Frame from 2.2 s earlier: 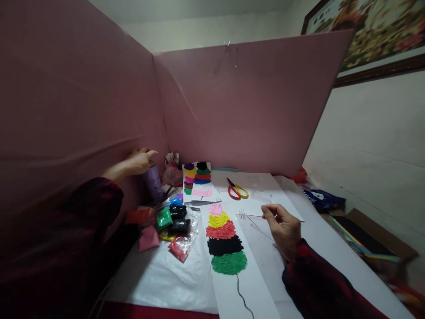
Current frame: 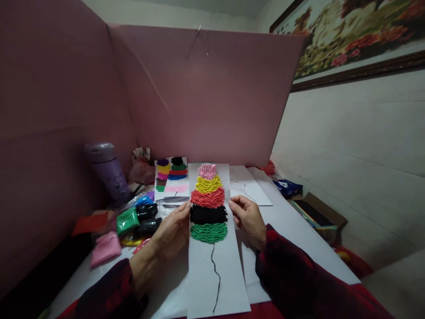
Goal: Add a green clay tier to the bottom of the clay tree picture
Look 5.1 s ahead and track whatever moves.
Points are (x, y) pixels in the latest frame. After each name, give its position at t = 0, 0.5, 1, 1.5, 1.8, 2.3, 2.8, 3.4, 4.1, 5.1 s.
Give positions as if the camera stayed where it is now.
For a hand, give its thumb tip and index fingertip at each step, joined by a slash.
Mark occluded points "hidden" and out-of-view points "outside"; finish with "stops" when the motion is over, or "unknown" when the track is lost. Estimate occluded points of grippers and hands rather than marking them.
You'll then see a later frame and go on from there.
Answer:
left hand: (197, 204)/(202, 198) (193, 205)/(201, 197) (193, 206)/(199, 197) (191, 207)/(201, 201) (193, 224)/(200, 202) (198, 226)/(204, 202) (195, 225)/(202, 201) (196, 228)/(203, 209) (199, 220)/(202, 211) (200, 217)/(203, 213)

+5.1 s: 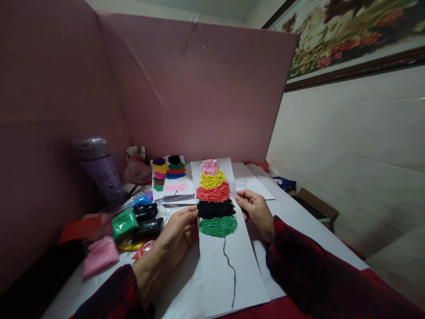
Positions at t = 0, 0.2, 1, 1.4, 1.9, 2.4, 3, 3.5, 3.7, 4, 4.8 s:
white card with tiered clay tree: (219, 226) (219, 227) (217, 236) (215, 237) (216, 239) stops
left hand: (207, 212)/(209, 208) (206, 209)/(208, 208) (197, 201)/(205, 193) (195, 201)/(207, 196) (195, 201)/(208, 196) (200, 209)/(202, 204) (194, 199)/(206, 193) (195, 199)/(207, 194) unknown
right hand: (233, 196)/(233, 198) (233, 196)/(233, 199) (230, 202)/(233, 206) (229, 203)/(236, 210) stops

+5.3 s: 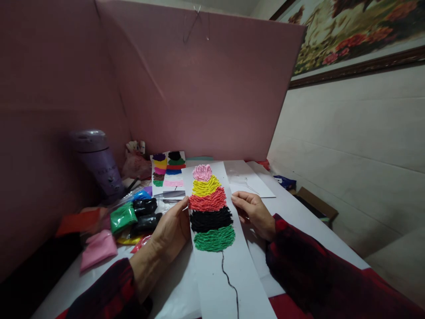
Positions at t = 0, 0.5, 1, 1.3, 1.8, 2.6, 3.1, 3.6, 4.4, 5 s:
white card with tiered clay tree: (214, 237) (214, 238) (215, 240) (215, 240) (214, 240) (214, 241) stops
right hand: (229, 196)/(236, 207) (228, 199)/(236, 208) (229, 199)/(234, 205) (229, 198)/(234, 206) (229, 197)/(235, 207) (229, 198)/(234, 207) (228, 200)/(233, 208) (228, 203)/(233, 208) (228, 201)/(233, 208) (226, 211)/(228, 212)

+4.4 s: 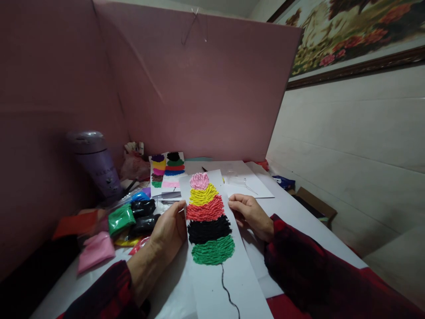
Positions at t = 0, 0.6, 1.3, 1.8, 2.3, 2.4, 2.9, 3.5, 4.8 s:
white card with tiered clay tree: (212, 246) (212, 245) (211, 242) (210, 240) (210, 240) (210, 240) (212, 240) (213, 237) (213, 234)
left hand: (193, 203)/(204, 193) (191, 202)/(202, 193) (187, 201)/(199, 190) (186, 195)/(201, 188) (188, 195)/(201, 188) (187, 194)/(200, 189) (186, 193)/(201, 187) (187, 197)/(201, 191) unknown
right hand: (226, 202)/(232, 209) (225, 212)/(227, 212) (228, 219)/(233, 218) (226, 217)/(229, 218) (221, 211)/(233, 216) (221, 210)/(231, 216) (221, 209)/(235, 216) (222, 207)/(237, 215) (224, 203)/(231, 214)

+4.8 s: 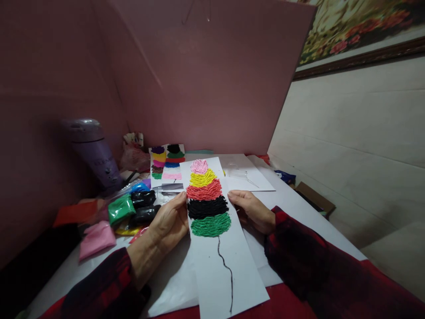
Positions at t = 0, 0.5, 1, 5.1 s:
right hand: (224, 194)/(231, 206) (224, 195)/(232, 205) (228, 197)/(229, 200) (232, 191)/(227, 195)

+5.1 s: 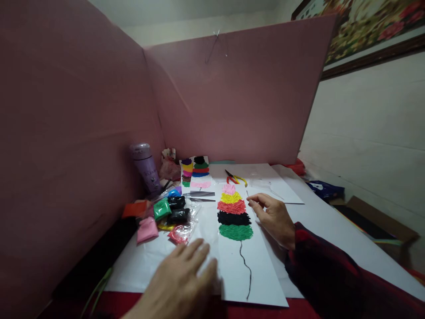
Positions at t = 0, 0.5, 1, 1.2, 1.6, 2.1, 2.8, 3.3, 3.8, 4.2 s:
green clay packet: (162, 209) (162, 209) (154, 206) (150, 209) (144, 214) (135, 221) (141, 220) stops
black clay packet: (178, 216) hidden hidden hidden hidden hidden hidden hidden (159, 219) (159, 219)
small clear bag of white clay: (193, 213) (193, 213) (193, 213) (193, 213) (193, 213) (193, 213) (200, 198) (204, 188) (231, 213) (231, 218)
right hand: (251, 200)/(246, 203) (250, 200)/(246, 203) (250, 202)/(245, 204) (249, 202)/(245, 204) (247, 203)/(244, 206) (248, 203)/(243, 207) (248, 203)/(244, 206) (249, 202)/(244, 206) (242, 212)/(237, 205) (244, 215)/(238, 216)

